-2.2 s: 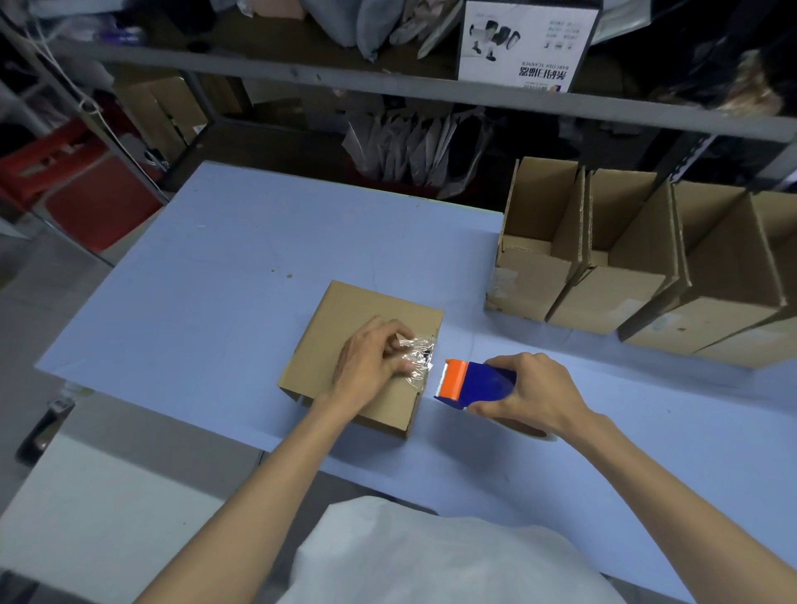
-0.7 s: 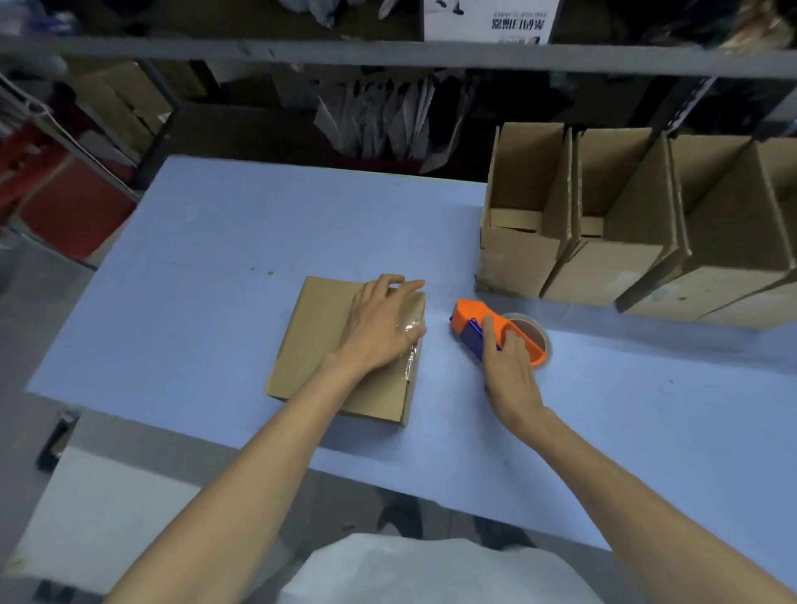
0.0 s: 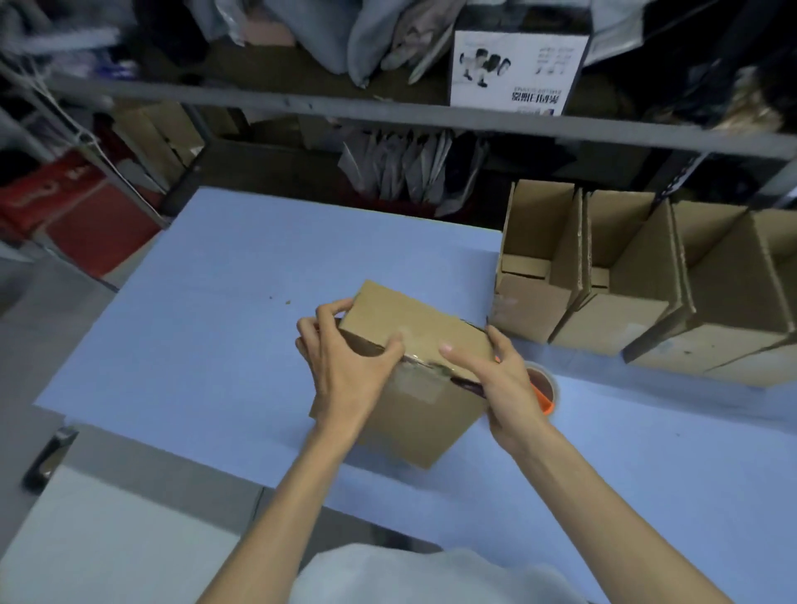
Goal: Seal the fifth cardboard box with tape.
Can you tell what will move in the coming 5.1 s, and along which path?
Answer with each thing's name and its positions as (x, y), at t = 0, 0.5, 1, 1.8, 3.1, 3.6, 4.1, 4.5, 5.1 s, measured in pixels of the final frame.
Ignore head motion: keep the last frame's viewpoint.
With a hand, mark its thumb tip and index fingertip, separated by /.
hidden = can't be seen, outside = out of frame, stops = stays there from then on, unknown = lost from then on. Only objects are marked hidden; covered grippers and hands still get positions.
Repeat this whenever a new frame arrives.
brown cardboard box: (406, 376) (402, 391) (392, 401) (395, 390) (392, 393) (409, 319) (379, 335) (387, 363) (382, 440)
left hand: (398, 336)/(359, 304) (384, 355)/(335, 330) (372, 349)/(331, 334) (382, 344)/(369, 347) (356, 338)/(350, 335) (403, 350)/(369, 303) (344, 304)/(346, 286) (384, 331)/(363, 293) (408, 359)/(412, 362)
right hand: (438, 350)/(471, 320) (420, 347)/(465, 303) (395, 358)/(406, 307) (405, 348)/(401, 333) (467, 331)/(470, 296) (451, 340)/(447, 315) (423, 368)/(419, 335) (419, 297)/(431, 309) (417, 365)/(429, 378)

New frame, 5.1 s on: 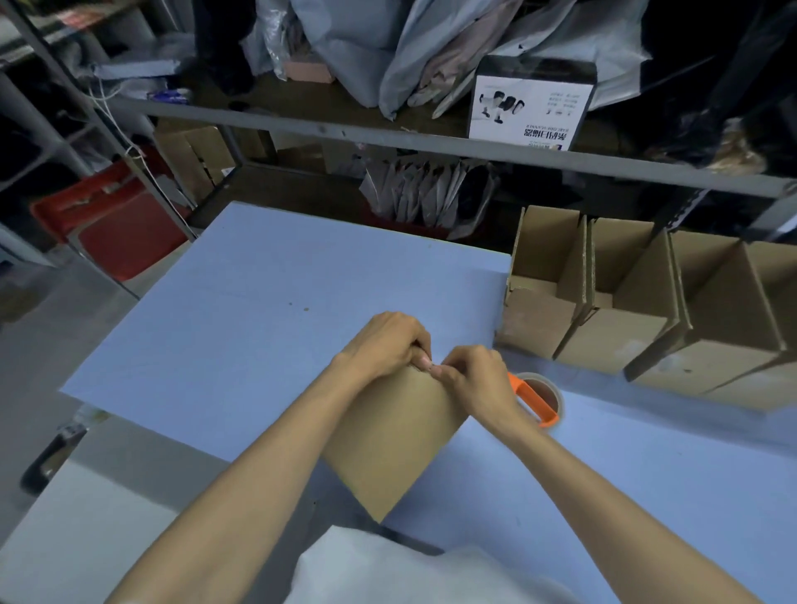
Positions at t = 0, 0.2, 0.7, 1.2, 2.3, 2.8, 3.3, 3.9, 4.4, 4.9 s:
brown cardboard box: (396, 430) (396, 421) (401, 418) (389, 404) (373, 397) stops
orange and blue tape dispenser: (530, 401) (530, 401) (530, 401) (530, 401) (555, 371) (538, 408) (533, 407) (533, 382) (534, 387) (523, 389)
left hand: (422, 359)/(426, 362) (441, 368)/(444, 363) (439, 363)/(446, 360) (443, 370)/(454, 352) (456, 361)/(481, 344) (460, 372)/(467, 374) (465, 350)/(466, 361) (453, 361)/(456, 364) (436, 373)/(452, 377) (426, 378)/(434, 388)
right hand: (431, 364)/(441, 376) (450, 380)/(457, 391) (443, 373)/(450, 381) (450, 411)/(454, 421) (532, 392)/(543, 367) (504, 416)/(521, 401) (498, 420)/(507, 385) (490, 411)/(514, 371) (506, 414)/(521, 373) (497, 420)/(509, 379)

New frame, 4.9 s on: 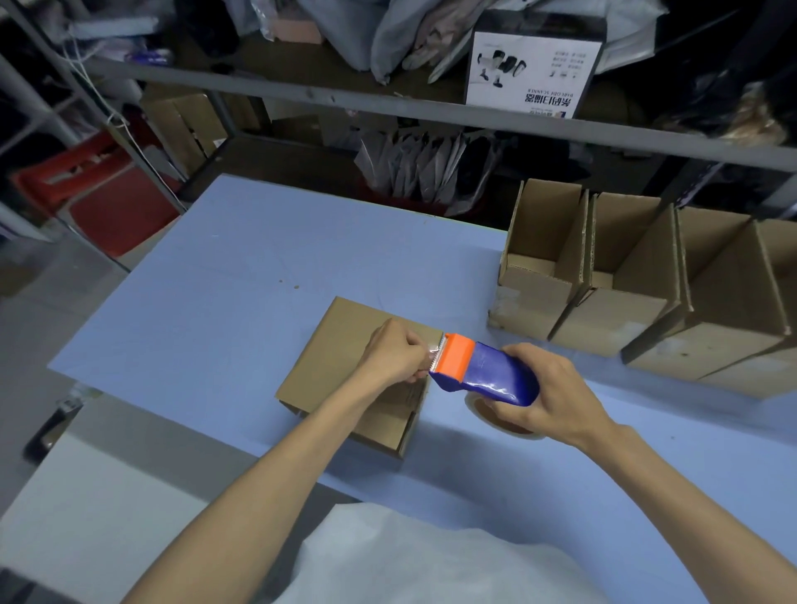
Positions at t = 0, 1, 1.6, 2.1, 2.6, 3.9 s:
orange and blue tape dispenser: (487, 380) (495, 379) (508, 383) (499, 384) (493, 383) (510, 364)
left hand: (412, 360)/(420, 369) (422, 354)/(409, 353) (412, 350)/(402, 350) (409, 359)/(398, 351) (420, 366)/(422, 360) (417, 360)/(436, 354)
right hand: (482, 404)/(497, 361) (492, 406)/(506, 368) (509, 409)/(517, 369) (500, 410)/(507, 373) (484, 403)/(499, 371) (491, 385)/(515, 350)

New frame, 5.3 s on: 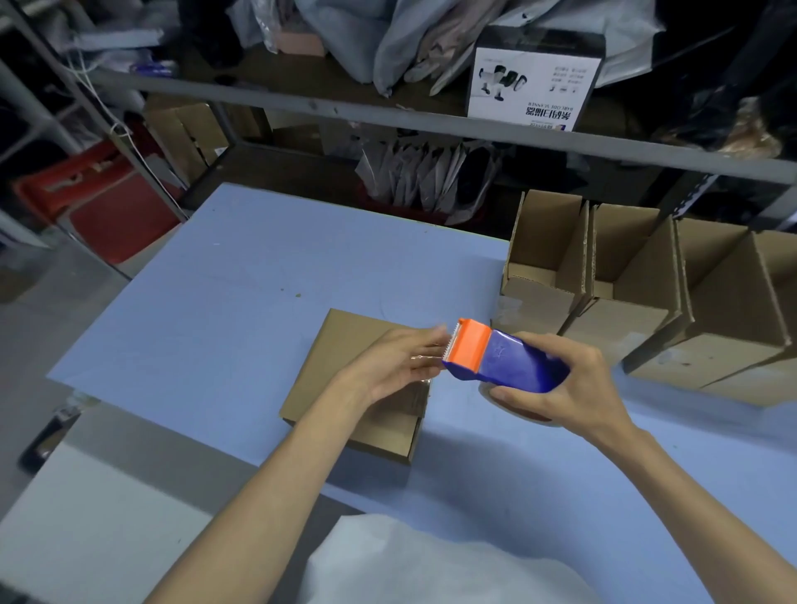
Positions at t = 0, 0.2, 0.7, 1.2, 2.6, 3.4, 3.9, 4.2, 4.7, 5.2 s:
brown cardboard box: (359, 386) (359, 386) (359, 386) (359, 386) (364, 384) (364, 383) (366, 381) (363, 379) (416, 358) (403, 384)
orange and blue tape dispenser: (504, 364) (494, 368) (485, 378) (511, 407) (486, 407) (514, 408) (516, 371) (513, 381) (523, 391) (523, 391)
left hand: (444, 330)/(457, 340) (442, 354)/(444, 349) (413, 368)/(425, 362) (396, 376)/(401, 379) (420, 396)/(416, 379) (416, 390)/(433, 375) (421, 380)/(444, 366) (436, 366)/(422, 324) (399, 331)/(353, 310) (368, 357)/(338, 344)
right hand: (492, 394)/(507, 330) (482, 401)/(493, 339) (474, 412)/(483, 358) (510, 437)/(513, 392) (485, 428)/(496, 397) (497, 417)/(497, 401) (519, 395)/(514, 347) (512, 413)/(508, 365) (439, 353)/(481, 319) (413, 359)/(465, 322)

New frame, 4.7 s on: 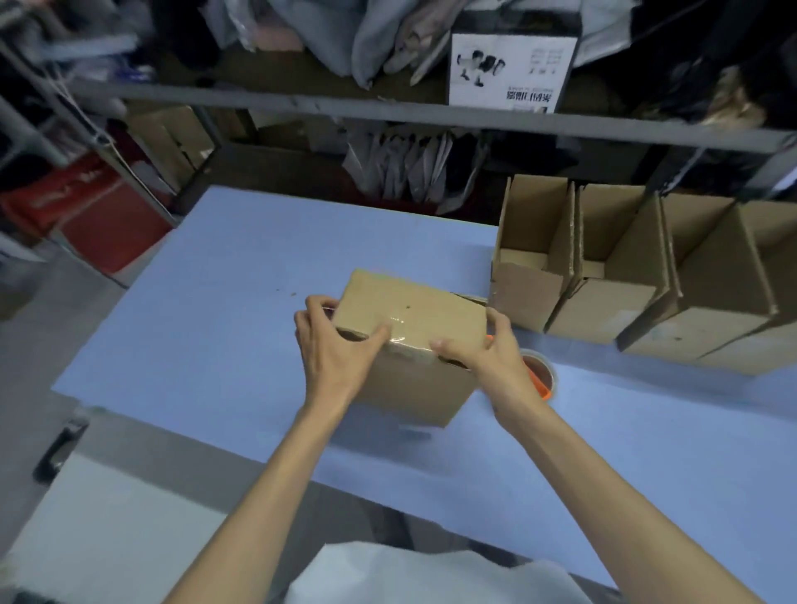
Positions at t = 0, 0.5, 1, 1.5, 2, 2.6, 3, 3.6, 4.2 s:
brown cardboard box: (408, 350) (398, 375) (395, 372) (401, 372) (400, 364) (404, 365) (394, 354) (424, 280) (448, 228)
left hand: (390, 324)/(344, 307) (363, 351)/(333, 341) (361, 334)/(329, 338) (398, 334)/(391, 323) (383, 339)/(386, 310) (381, 348)/(386, 310) (355, 307)/(361, 300) (378, 275)/(381, 252) (413, 216)/(418, 199)
right hand: (430, 344)/(470, 308) (406, 351)/(455, 311) (407, 336)/(451, 304) (398, 342)/(397, 335) (399, 327)/(403, 316) (420, 356)/(407, 316) (470, 331)/(481, 294) (463, 289)/(475, 234) (484, 221)/(497, 196)

